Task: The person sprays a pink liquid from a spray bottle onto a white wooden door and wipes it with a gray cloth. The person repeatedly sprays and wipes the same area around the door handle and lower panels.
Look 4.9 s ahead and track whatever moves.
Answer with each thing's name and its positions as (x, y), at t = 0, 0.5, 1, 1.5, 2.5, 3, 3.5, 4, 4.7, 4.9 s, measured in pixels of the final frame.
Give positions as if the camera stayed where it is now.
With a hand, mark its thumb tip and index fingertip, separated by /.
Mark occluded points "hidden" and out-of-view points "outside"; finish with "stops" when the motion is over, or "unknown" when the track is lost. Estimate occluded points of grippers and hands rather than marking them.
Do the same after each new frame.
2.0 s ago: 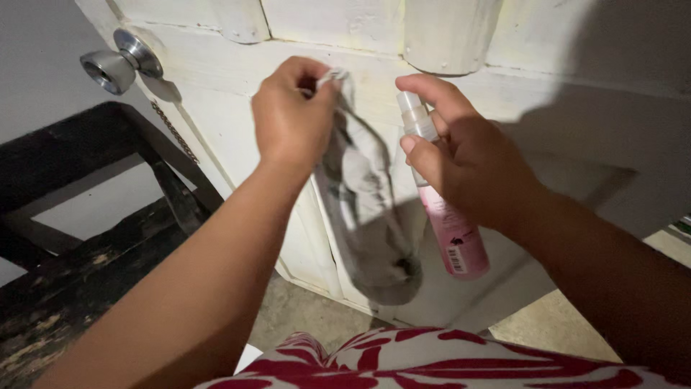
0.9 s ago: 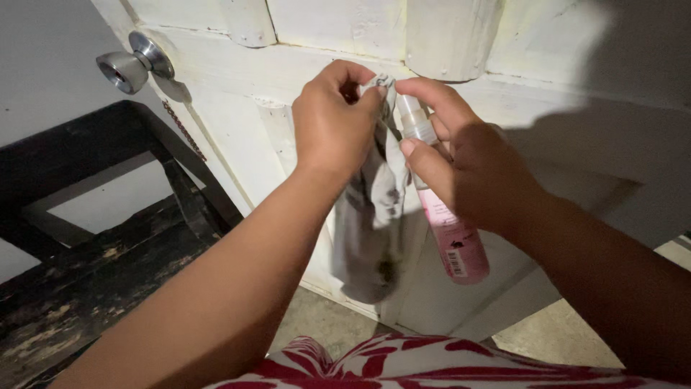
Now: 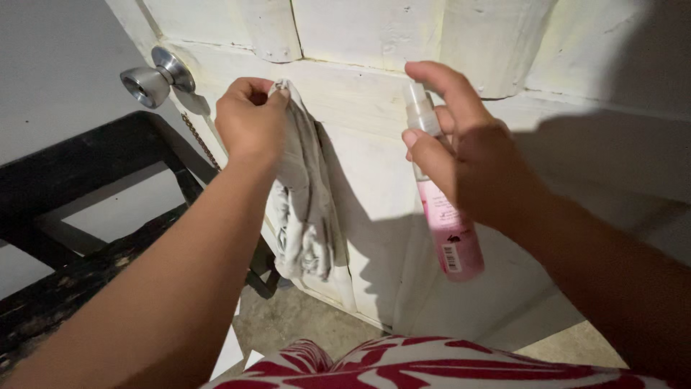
gray cloth: (302, 186) (349, 194) (308, 187) (319, 168) (357, 175) (297, 173) (385, 189) (342, 167) (352, 189) (371, 184)
pink spray bottle: (438, 189) (427, 139) (415, 134) (436, 175) (446, 178) (457, 177) (450, 172) (450, 176) (432, 177) (418, 176)
left hand: (282, 94)/(275, 96) (313, 94)/(305, 95) (296, 100)/(290, 100) (294, 57)/(284, 54) (326, 65)/(327, 50) (301, 57)/(297, 56) (401, 79)/(406, 70) (337, 62)/(340, 49) (379, 70)/(384, 64) (368, 73)/(375, 61)
right hand: (410, 144)/(413, 73) (398, 77)/(414, 8) (386, 75)/(399, 18) (406, 131)/(410, 68) (416, 132)/(421, 70) (427, 130)/(435, 63) (425, 127)/(426, 56) (421, 129)/(425, 64) (405, 132)/(403, 67) (388, 129)/(384, 63)

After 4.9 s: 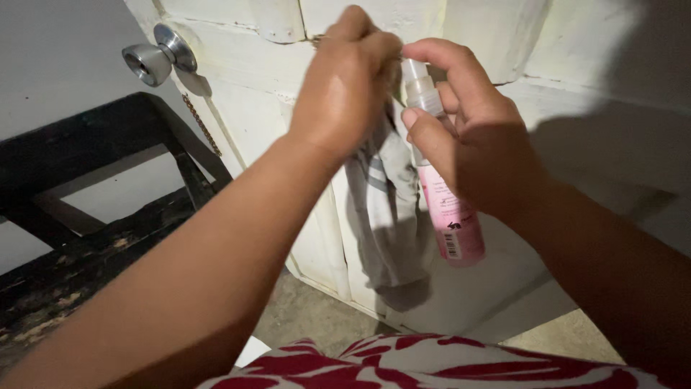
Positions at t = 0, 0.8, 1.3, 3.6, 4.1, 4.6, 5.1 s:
gray cloth: (387, 178) (243, 124) (256, 131) hidden hidden (256, 78) (256, 86)
pink spray bottle: (438, 171) (358, 166) (322, 152) (322, 109) (335, 117) (338, 127) (334, 126)
left hand: (388, 64)/(396, 52) (200, 7)/(194, 5) (255, 33)/(253, 21) unknown
right hand: (409, 122)/(408, 53) (332, 117)/(338, 55) (291, 101)/(289, 32) (297, 61)/(300, 0) (320, 67)/(325, 9) (315, 80)/(324, 25) (310, 77)/(320, 21)

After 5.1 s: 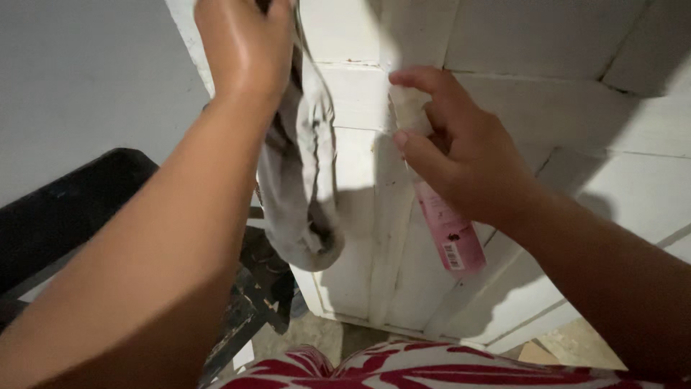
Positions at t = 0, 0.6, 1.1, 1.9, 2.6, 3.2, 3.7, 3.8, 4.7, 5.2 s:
gray cloth: (300, 146) (322, 174) (308, 180) (317, 182) (281, 183) (295, 187) (261, 195) (291, 195) (274, 197) (339, 198)
pink spray bottle: (434, 188) (434, 188) (440, 197) (406, 211) (401, 210) (416, 206) (425, 210) (420, 211) (431, 217) (430, 221)
left hand: outside/(269, 4) (333, 57)/(339, 47) (253, 70)/(255, 53) (288, 74)/(290, 62) (282, 74)/(288, 58) (226, 69)/(230, 59) (264, 75)/(267, 64) (290, 80)/(294, 68) (278, 84)/(276, 75) (271, 102)/(268, 96)
right hand: (403, 142)/(400, 82) (406, 144)/(404, 84) (412, 149)/(411, 91) (370, 167)/(361, 110) (363, 168)/(352, 112) (384, 164)/(379, 110) (390, 166)/(385, 112) (387, 168)/(381, 114) (396, 173)/(392, 117) (400, 176)/(395, 121)

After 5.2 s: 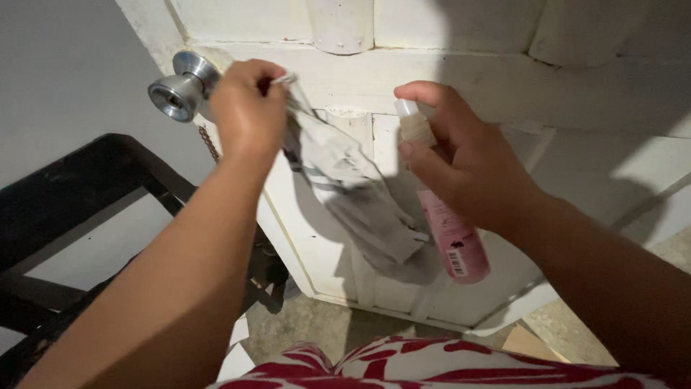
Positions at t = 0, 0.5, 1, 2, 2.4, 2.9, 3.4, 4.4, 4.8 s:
gray cloth: (345, 178) (303, 169) (328, 174) (307, 174) (304, 168) (298, 172) (315, 172) (293, 178) (295, 180)
pink spray bottle: (436, 198) (430, 197) (432, 197) (438, 194) (438, 196) (441, 196) (442, 197) (464, 200) (456, 198)
left hand: (281, 80)/(278, 73) (298, 87)/(295, 81) (255, 64)/(253, 57) (240, 63)/(237, 61) (301, 73)/(298, 68) (232, 59)/(228, 54) (311, 74)/(309, 66) (286, 82)/(285, 78) (230, 86)/(224, 83)
right hand: (407, 152)/(404, 97) (397, 154)/(393, 99) (401, 152)/(398, 96) (406, 149)/(404, 92) (405, 151)/(402, 95) (410, 152)/(406, 96) (407, 152)/(402, 97) (431, 158)/(421, 99) (425, 156)/(414, 101)

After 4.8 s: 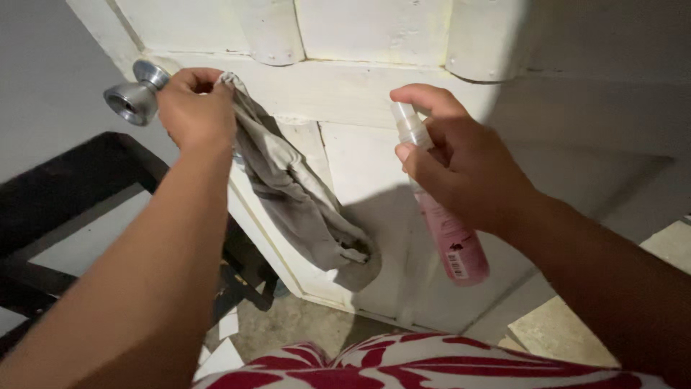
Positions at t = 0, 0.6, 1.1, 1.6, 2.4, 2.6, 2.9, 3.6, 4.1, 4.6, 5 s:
gray cloth: (289, 178) (275, 168) (305, 180) (292, 188) (307, 194) (292, 197) (264, 185) (306, 201) (261, 195) (308, 198) (256, 191)
pink spray bottle: (435, 200) (392, 195) (381, 196) (383, 192) (383, 193) (384, 193) (381, 192) (383, 191) stops
left hand: (227, 86)/(221, 82) (232, 66)/(227, 61) (296, 91)/(295, 84) (255, 91)/(235, 91) (277, 103)/(266, 107) (245, 102)/(237, 108) (234, 105)/(230, 114) (272, 110)/(265, 116) (232, 112)/(226, 117) (280, 113)/(276, 118) (209, 118)/(205, 120)
right hand: (405, 157)/(398, 103) (359, 156)/(352, 110) (344, 155)/(342, 118) (349, 150)/(343, 99) (346, 153)/(342, 100) (347, 151)/(343, 99) (344, 153)/(339, 99) (346, 150)/(341, 97) (346, 150)/(342, 101) (346, 152)/(339, 100) (351, 155)/(343, 104)

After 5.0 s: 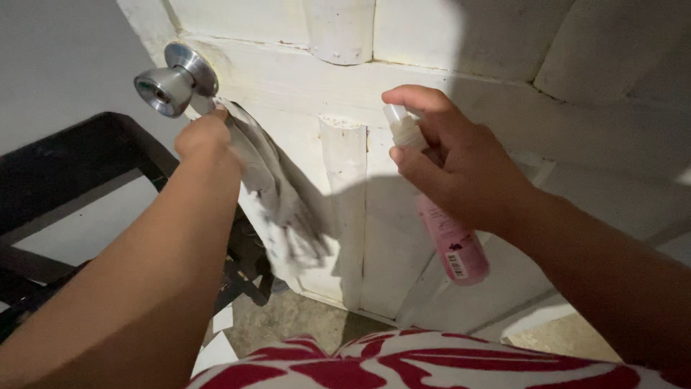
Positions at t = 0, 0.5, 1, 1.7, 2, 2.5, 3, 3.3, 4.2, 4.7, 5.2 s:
gray cloth: (270, 184) (335, 208) (291, 195) (326, 201) (313, 198) (319, 210) (323, 211) (322, 229) (301, 213) (330, 207) (326, 219)
pink spray bottle: (434, 200) (434, 202) (440, 200) (451, 203) (449, 208) (447, 207) (437, 205) (439, 185) (392, 174) (417, 173) (438, 191)
left hand: (226, 103)/(221, 105) (315, 123)/(311, 121) (269, 124)/(264, 125) (296, 120)/(293, 115) (297, 120)/(294, 121) (304, 134)/(302, 135) (306, 131)/(303, 132) (307, 162)/(310, 167) (280, 150)/(281, 155) (313, 129)/(314, 131) (315, 147)/(315, 148)
right hand: (399, 158)/(392, 103) (400, 160)/(390, 107) (403, 160)/(396, 106) (413, 162)/(406, 105) (413, 167)/(408, 112) (413, 165)/(407, 113) (402, 161)/(397, 104) (408, 142)/(409, 87) (355, 126)/(353, 89) (387, 129)/(388, 81) (411, 147)/(411, 97)

